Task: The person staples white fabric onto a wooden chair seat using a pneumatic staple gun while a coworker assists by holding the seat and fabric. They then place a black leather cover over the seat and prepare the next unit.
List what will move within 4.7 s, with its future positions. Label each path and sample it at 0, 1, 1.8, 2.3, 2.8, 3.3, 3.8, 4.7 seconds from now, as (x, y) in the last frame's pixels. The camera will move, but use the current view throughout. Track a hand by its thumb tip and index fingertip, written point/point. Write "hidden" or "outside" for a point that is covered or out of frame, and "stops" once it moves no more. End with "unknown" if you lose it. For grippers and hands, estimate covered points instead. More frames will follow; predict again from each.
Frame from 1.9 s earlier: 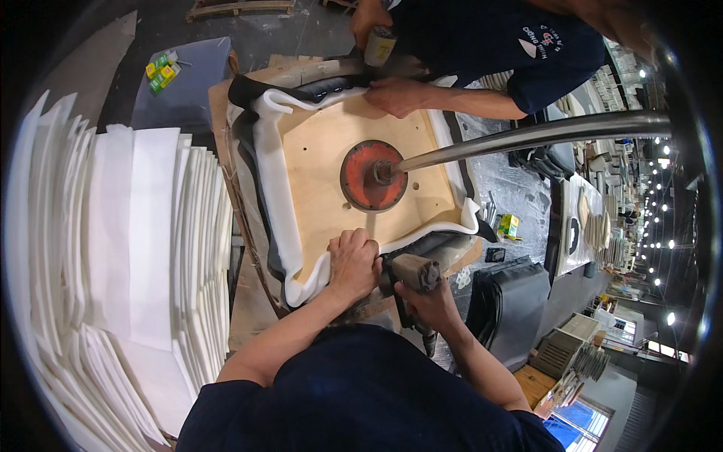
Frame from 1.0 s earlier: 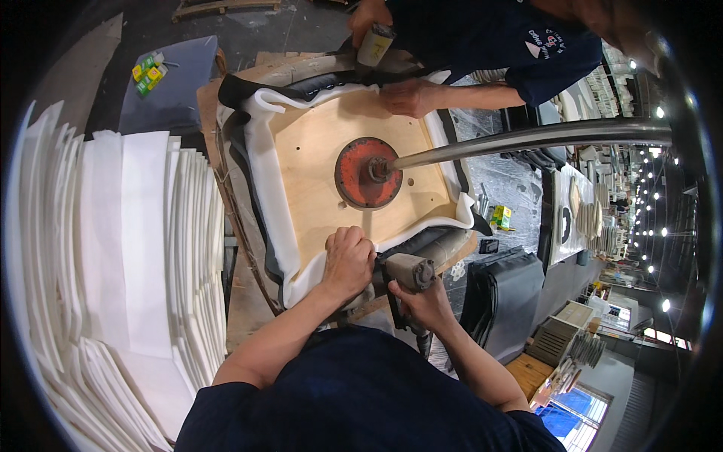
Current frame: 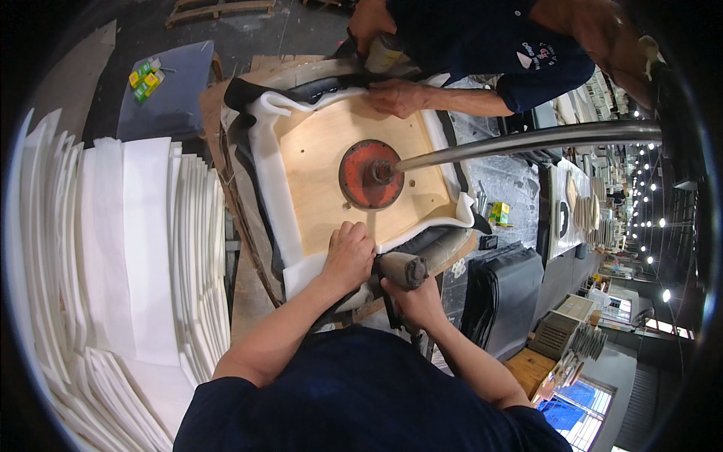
grey pneumatic staple gun: (402, 280) (389, 284) (412, 280) (411, 265) (422, 266) (438, 263) (461, 237) (446, 306)
left hand: (372, 253)/(371, 250) (357, 292)/(362, 268) (351, 289)/(348, 268) (263, 299)/(257, 284) (257, 339)/(264, 339) (280, 344)/(288, 341) (278, 341)/(287, 339) (332, 328)/(334, 312)
right hand: (382, 283)/(387, 267) (373, 287)/(388, 261) (396, 283)/(398, 266) (398, 275)/(403, 253) (405, 278)/(405, 253) (427, 265)/(426, 251) (448, 241)/(452, 224) (431, 312)/(437, 285)

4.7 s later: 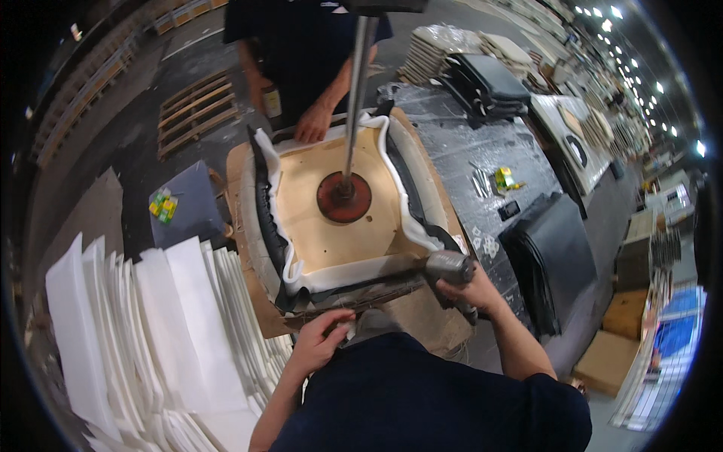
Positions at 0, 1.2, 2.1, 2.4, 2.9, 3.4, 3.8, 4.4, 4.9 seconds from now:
grey pneumatic staple gun: (451, 275) (429, 301) (421, 267) (418, 265) (419, 266) (458, 248) (449, 251) (435, 255) (422, 259)
wooden chair seat with white padding and black cover: (339, 209) (338, 207) (335, 205) (336, 205) (335, 202) (344, 185) (335, 197) (330, 199) (329, 201)
left hand: (348, 328)/(351, 316) (387, 275)/(383, 267) (395, 263)/(390, 259) (394, 268)/(388, 261) (396, 260)/(391, 259) (398, 238)/(391, 228) (355, 278)/(348, 276) (355, 289)/(350, 274) (344, 288)/(343, 277)
right hand: (436, 285)/(435, 260) (413, 300)/(419, 283) (405, 267)/(410, 266) (401, 265)/(407, 264) (403, 265)/(410, 267) (437, 249)/(435, 231) (409, 253)/(411, 248) (405, 253)/(411, 246) (401, 261)/(405, 244)

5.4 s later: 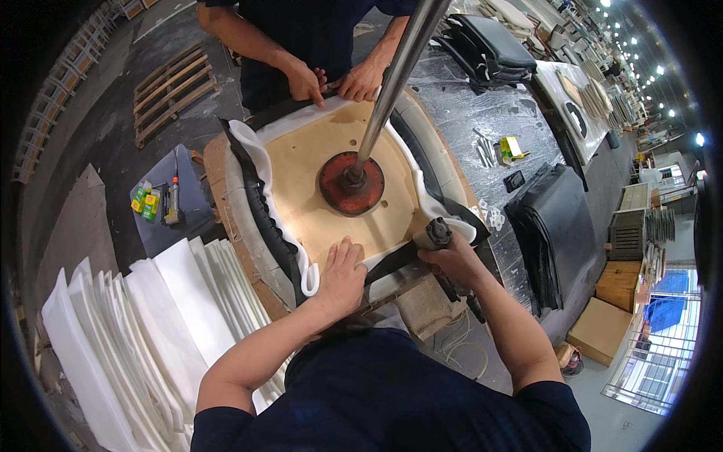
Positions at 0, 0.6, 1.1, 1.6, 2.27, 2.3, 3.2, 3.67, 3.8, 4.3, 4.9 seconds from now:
grey pneumatic staple gun: (441, 251) (442, 253) (445, 256) (434, 273) (400, 285) (400, 285) (439, 266) (440, 268) (440, 273) (442, 270) (444, 252)
left hand: (361, 285)/(358, 270) (360, 288)/(353, 277) (363, 283)/(355, 277) (364, 274)/(356, 277) (368, 273)/(362, 276) (369, 273)/(363, 276) (358, 264)/(350, 265) (394, 247)/(392, 231) (398, 250)/(397, 235) (412, 250)/(406, 242) (416, 240)/(415, 230)
right hand: (418, 256)/(423, 238) (421, 255)/(427, 242) (423, 258)/(432, 245) (417, 278)/(420, 266) (379, 286)/(384, 280) (379, 287)/(383, 281) (423, 257)/(425, 255) (425, 258)/(430, 252) (427, 262)/(429, 256) (427, 264)/(430, 256) (430, 254)/(431, 250)

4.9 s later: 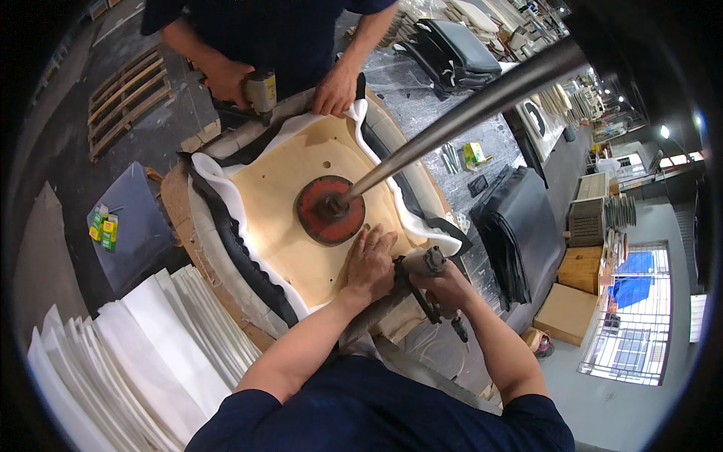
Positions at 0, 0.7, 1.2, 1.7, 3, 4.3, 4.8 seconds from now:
grey pneumatic staple gun: (425, 275) (422, 274) (416, 279) (417, 286) (404, 294) (398, 302) (391, 302)
left hand: (394, 262)/(391, 251) (386, 273)/(380, 267) (388, 268)/(382, 264) (382, 273)/(381, 262) (369, 274)/(368, 263) (370, 331)/(364, 305) (374, 327)/(365, 297)
right hand: (412, 278)/(411, 272) (406, 280)/(407, 272) (400, 282)/(401, 266) (402, 287)/(401, 279) (387, 298)/(388, 291) (380, 303)/(384, 295) (374, 305)/(376, 300)

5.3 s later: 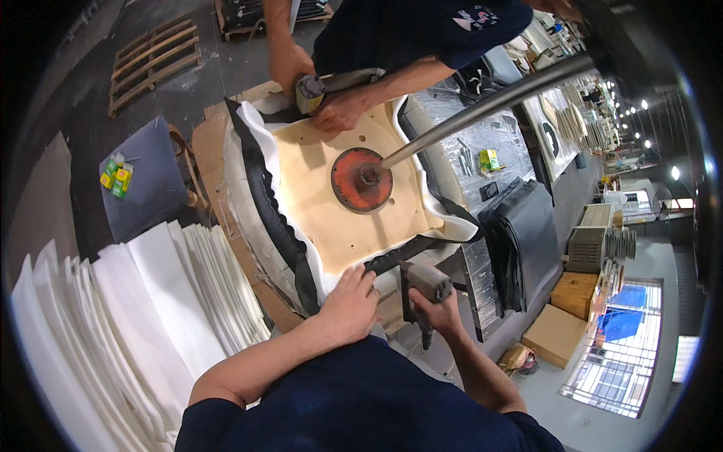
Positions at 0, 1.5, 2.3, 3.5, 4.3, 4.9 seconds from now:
grey pneumatic staple gun: (425, 290) (466, 284) (457, 268) (503, 239) (509, 224) (516, 237)
left hand: (376, 318)/(374, 290) (384, 264)/(375, 250) (384, 261)/(381, 253) (491, 278)/(490, 245) (514, 244)/(505, 207) (397, 241)/(387, 225)
right hand: (408, 293)/(415, 273) (460, 284)/(464, 279) (453, 267)/(456, 260) (520, 216)/(506, 211) (523, 210)/(498, 204) (519, 229)/(522, 230)

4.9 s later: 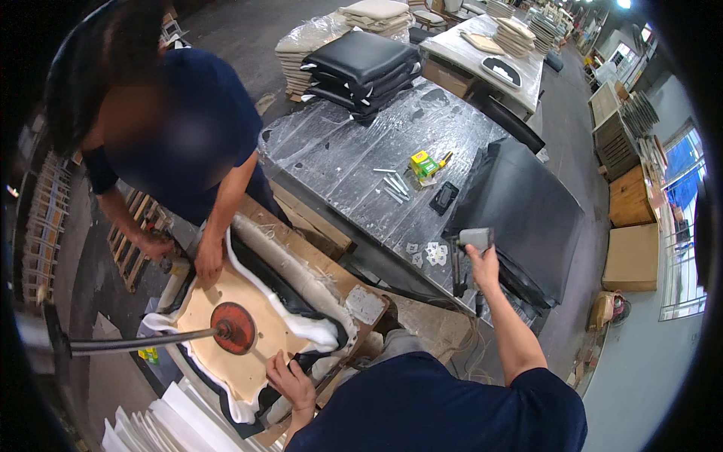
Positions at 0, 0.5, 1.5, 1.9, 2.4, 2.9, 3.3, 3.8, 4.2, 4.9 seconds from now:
grey pneumatic staple gun: (471, 251) (414, 247) (410, 240) (405, 243) stops
left hand: (292, 360)/(279, 350) (293, 372)/(272, 359) (293, 368)/(272, 354) (288, 364)/(263, 353) (232, 399)/(208, 400) (231, 395)/(207, 396) (228, 395)/(204, 395) (237, 397)/(215, 396) (230, 395)/(208, 393) (221, 394)/(201, 390)
right hand: (466, 242)/(478, 235) (412, 247)/(420, 234) (408, 221)/(415, 212) (316, 278)/(316, 255) (305, 297)/(304, 264) (310, 296)/(306, 264) (312, 301)/(309, 268) (309, 297)/(309, 266) (312, 299)/(317, 270) (311, 308)/(319, 278)

